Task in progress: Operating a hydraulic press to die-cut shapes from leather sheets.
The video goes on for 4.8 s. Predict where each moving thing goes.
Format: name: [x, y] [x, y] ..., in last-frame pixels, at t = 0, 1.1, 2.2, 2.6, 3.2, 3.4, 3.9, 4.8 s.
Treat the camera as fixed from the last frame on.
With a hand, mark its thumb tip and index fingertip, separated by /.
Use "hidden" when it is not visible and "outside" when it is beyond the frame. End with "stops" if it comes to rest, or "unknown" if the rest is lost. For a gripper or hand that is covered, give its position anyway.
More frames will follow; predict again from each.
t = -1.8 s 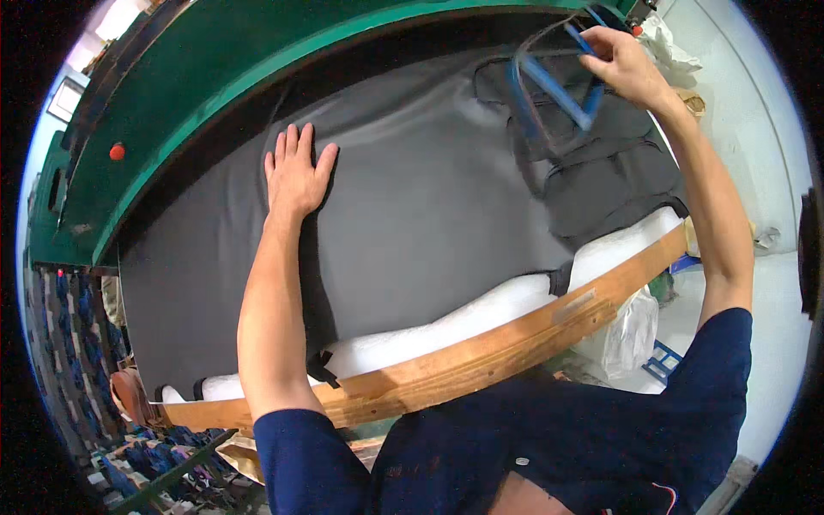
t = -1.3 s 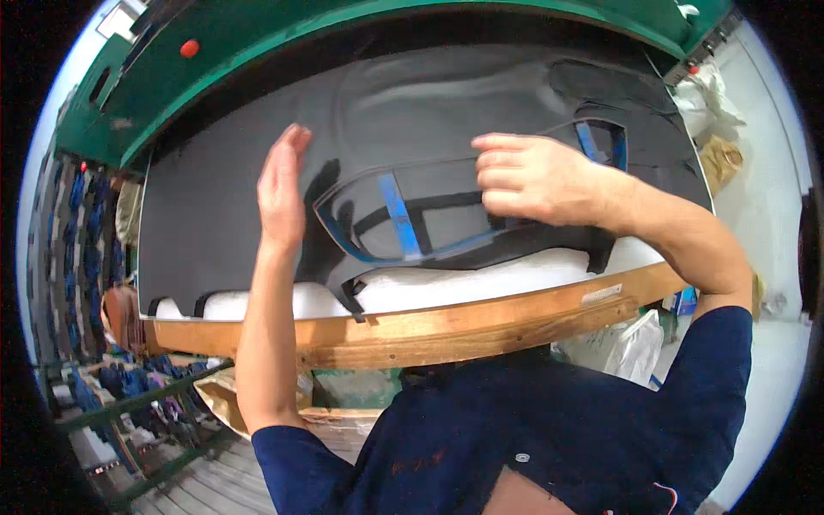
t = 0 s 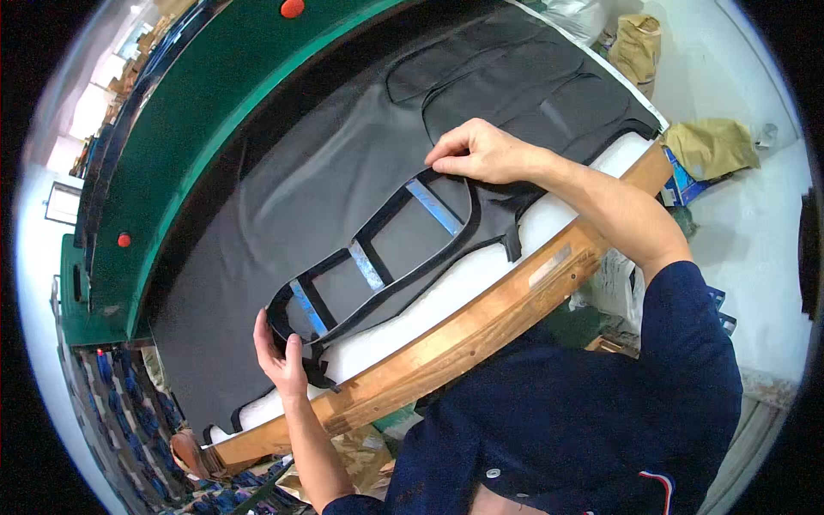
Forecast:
oblong steel cutting die with blue crossbars: [369, 264] [372, 262] [359, 248] stops
white cutting board with wooden front edge: [457, 337] [457, 337] [457, 337] [431, 330] [456, 362] [427, 381] stops
stack of black leather sheets: [341, 206] [341, 206] [341, 206] [341, 206] [341, 206] [341, 206] [297, 275] [314, 227]
left hand: [292, 336]/[262, 312] [299, 337]/[268, 308] [289, 327]/[256, 308] [316, 426]/[304, 419] [318, 422]/[310, 413] [268, 411]/[241, 394] [231, 340]/[209, 331] [234, 277]/[212, 256]
right hand: [437, 167]/[429, 163] [446, 164]/[438, 161] [494, 246]/[487, 241] [491, 309]/[498, 311] [477, 307]/[474, 312] [303, 208]/[272, 196] [285, 160]/[262, 141] [277, 212]/[262, 190]

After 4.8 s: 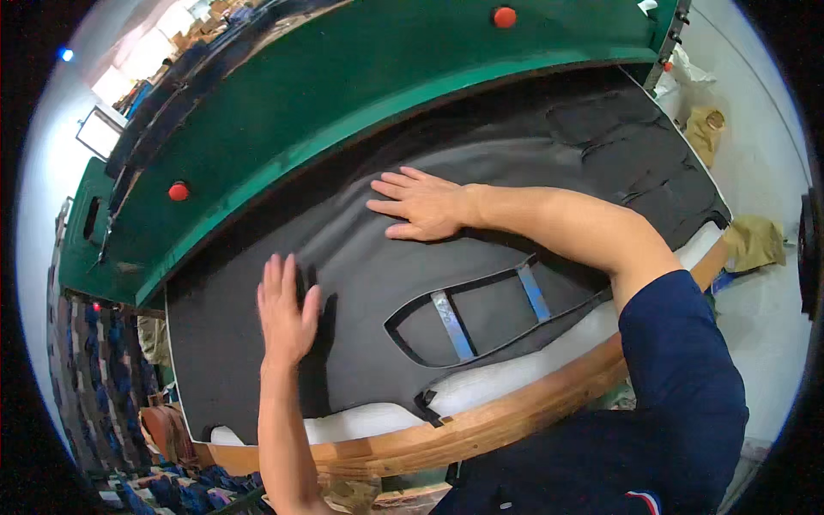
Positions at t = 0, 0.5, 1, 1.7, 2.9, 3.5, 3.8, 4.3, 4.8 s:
white cutting board with wooden front edge: [489, 425] [489, 425] [489, 425] [489, 425] [489, 425] [489, 425] [489, 425] [454, 317] [478, 370]
stack of black leather sheets: [412, 257] [367, 284] [372, 238] [388, 197] [436, 202] [419, 204] [449, 273] stops
left hand: [312, 291]/[289, 258] [272, 233]/[249, 218] [190, 263]/[179, 258] [276, 276]/[262, 241] [303, 305]/[283, 278] [300, 310]/[277, 284] [308, 292]/[280, 272] [310, 321]/[291, 303] [337, 407]/[334, 394]
right hand: [390, 233]/[371, 201] [488, 93]/[489, 73] [454, 122]/[482, 102] [436, 194]/[435, 158] [550, 45]/[548, 34] [412, 95]/[403, 84] [497, 75]/[495, 63] [609, 291]/[604, 278] [596, 303]/[597, 307]

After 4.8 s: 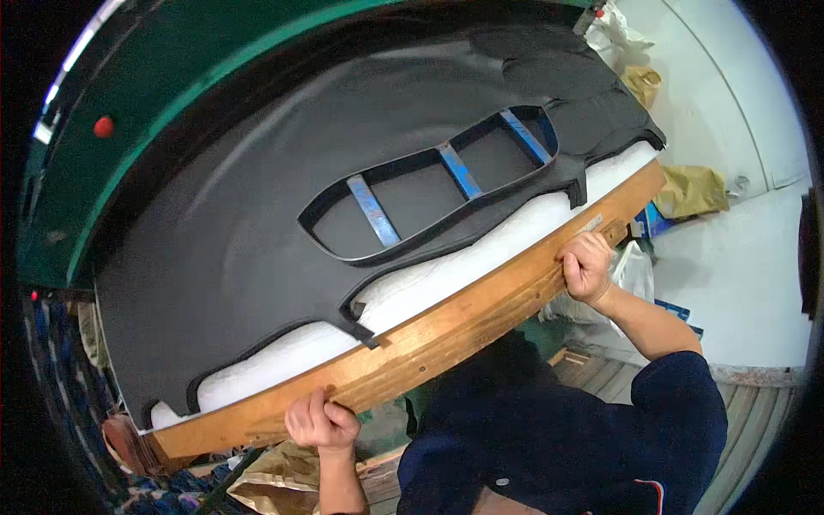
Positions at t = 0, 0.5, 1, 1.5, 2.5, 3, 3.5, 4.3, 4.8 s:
white cutting board with wooden front edge: [444, 335] [436, 317] [444, 285] [447, 291] [455, 316] stops
left hand: [326, 402]/[319, 389] [322, 396]/[313, 381] [312, 390]/[305, 378] [308, 384]/[310, 379] [352, 324]/[326, 297] [361, 285]/[324, 252] [367, 285]/[326, 253] [213, 407]/[191, 398] [140, 369]/[147, 371]
right hand: [568, 253]/[569, 257] [566, 249]/[567, 253] [551, 240]/[555, 244] [550, 244]/[554, 246] [569, 192]/[569, 179] [539, 174]/[536, 153] [540, 176]/[537, 158] [581, 179]/[584, 167] [575, 92]/[576, 106]

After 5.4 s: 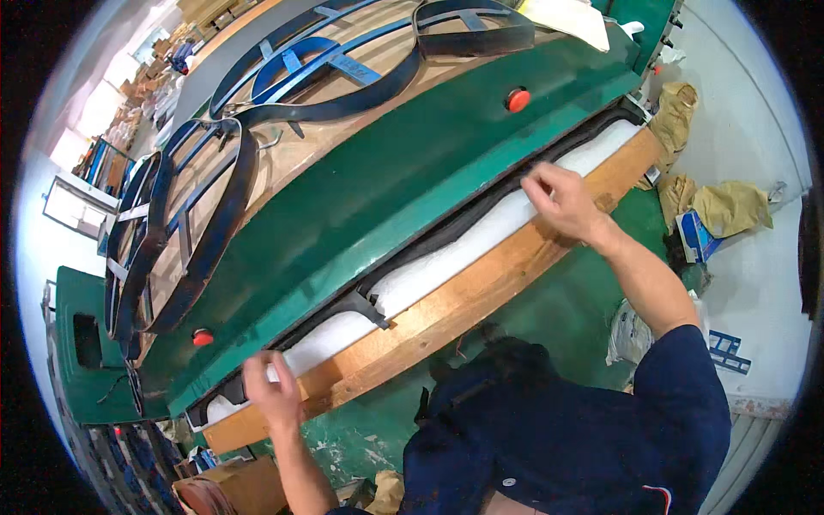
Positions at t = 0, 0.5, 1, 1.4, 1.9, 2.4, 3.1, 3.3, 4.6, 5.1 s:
oblong steel cutting die with blue crossbars: [442, 213] [442, 213] [442, 213] [442, 213] [442, 213] [442, 213] [442, 213] [442, 213] [467, 234] [470, 234]
white cutting board with wooden front edge: [444, 306] [440, 314] [439, 302] [437, 289] [447, 307] [451, 327] [483, 332] [474, 364] stops
left hand: [275, 357]/[272, 359] [376, 359]/[373, 369] [375, 349]/[371, 356] [373, 345]/[366, 347] [380, 369]/[376, 370] [397, 394]/[391, 393] [423, 402]/[409, 402] [364, 341]/[346, 317] [331, 272]/[308, 233] [355, 285]/[341, 252]
right hand: [527, 183]/[538, 187] [534, 239]/[545, 243] [527, 234]/[538, 238] [520, 242]/[526, 238] [535, 271]/[541, 263] [551, 294]/[556, 282] [554, 239]/[561, 242] [446, 179]/[419, 147] [421, 259]/[432, 247] [423, 271]/[434, 245]

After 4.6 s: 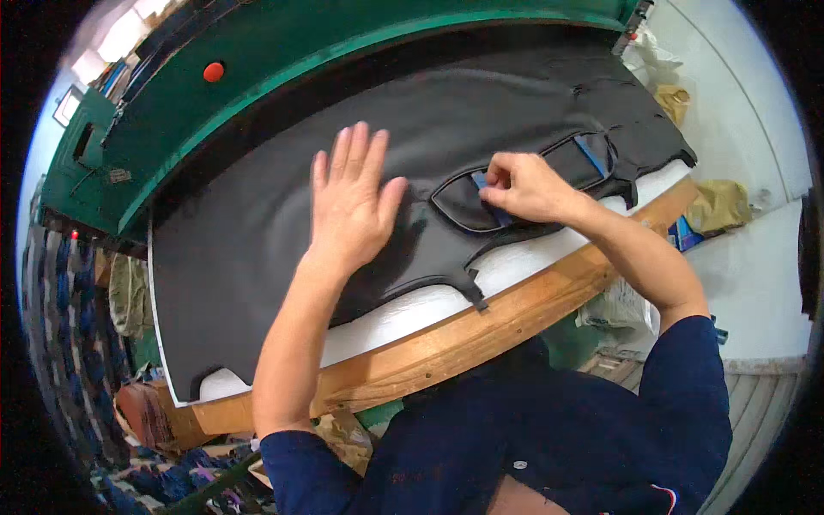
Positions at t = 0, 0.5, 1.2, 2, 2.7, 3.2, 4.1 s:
oblong steel cutting die with blue crossbars: [534, 178] [531, 184] [534, 178] [540, 152] [482, 135] [497, 125] [491, 124]
left hand: [393, 183]/[380, 134] [402, 210]/[390, 174] [392, 213]/[382, 176] [441, 233]/[406, 163] [396, 201]/[357, 151] [384, 204]/[351, 151] [404, 197]/[363, 146]
right hand: [487, 191]/[498, 183] [482, 206]/[495, 184] [486, 198]/[491, 182] [588, 121]/[589, 106] [566, 84]/[562, 81] [562, 97]/[553, 91] [561, 100]/[553, 95]

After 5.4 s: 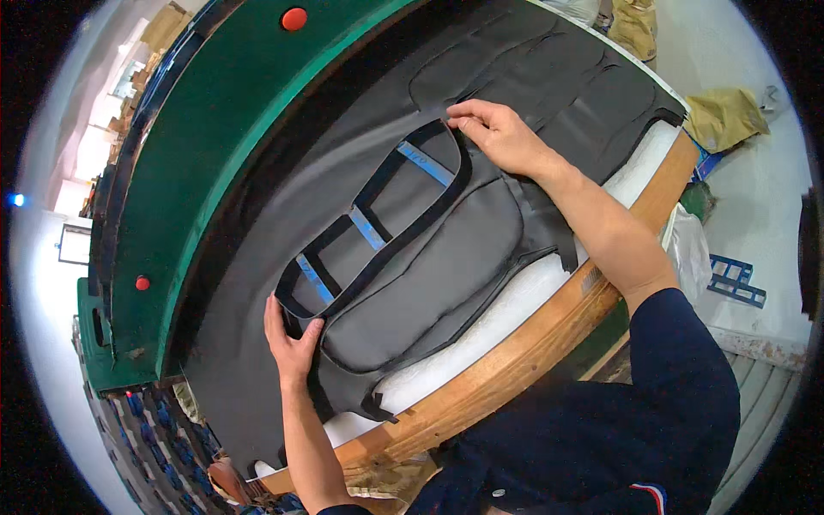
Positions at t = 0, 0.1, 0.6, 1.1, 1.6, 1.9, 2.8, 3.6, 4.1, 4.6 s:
white cutting board with wooden front edge: [509, 367] [509, 367] [509, 367] [509, 367] [469, 372] [483, 385] [435, 368] [435, 375] [412, 394] [412, 394]
left hand: [319, 323]/[277, 292] [317, 323]/[277, 292] [243, 372]/[228, 369] [313, 433]/[286, 422] [368, 448]/[368, 443] [372, 452]/[370, 445] [361, 438]/[359, 434] [359, 428]/[354, 425] [228, 392]/[227, 404] [234, 391]/[232, 403]
right hand: [458, 121]/[450, 114] [458, 120]/[450, 113] [491, 114]/[479, 103] [559, 235]/[549, 223] [530, 324]/[531, 321] [533, 329]/[533, 323] [522, 303]/[523, 296] [530, 242]/[525, 227] [507, 86]/[517, 98] [511, 87]/[522, 102]

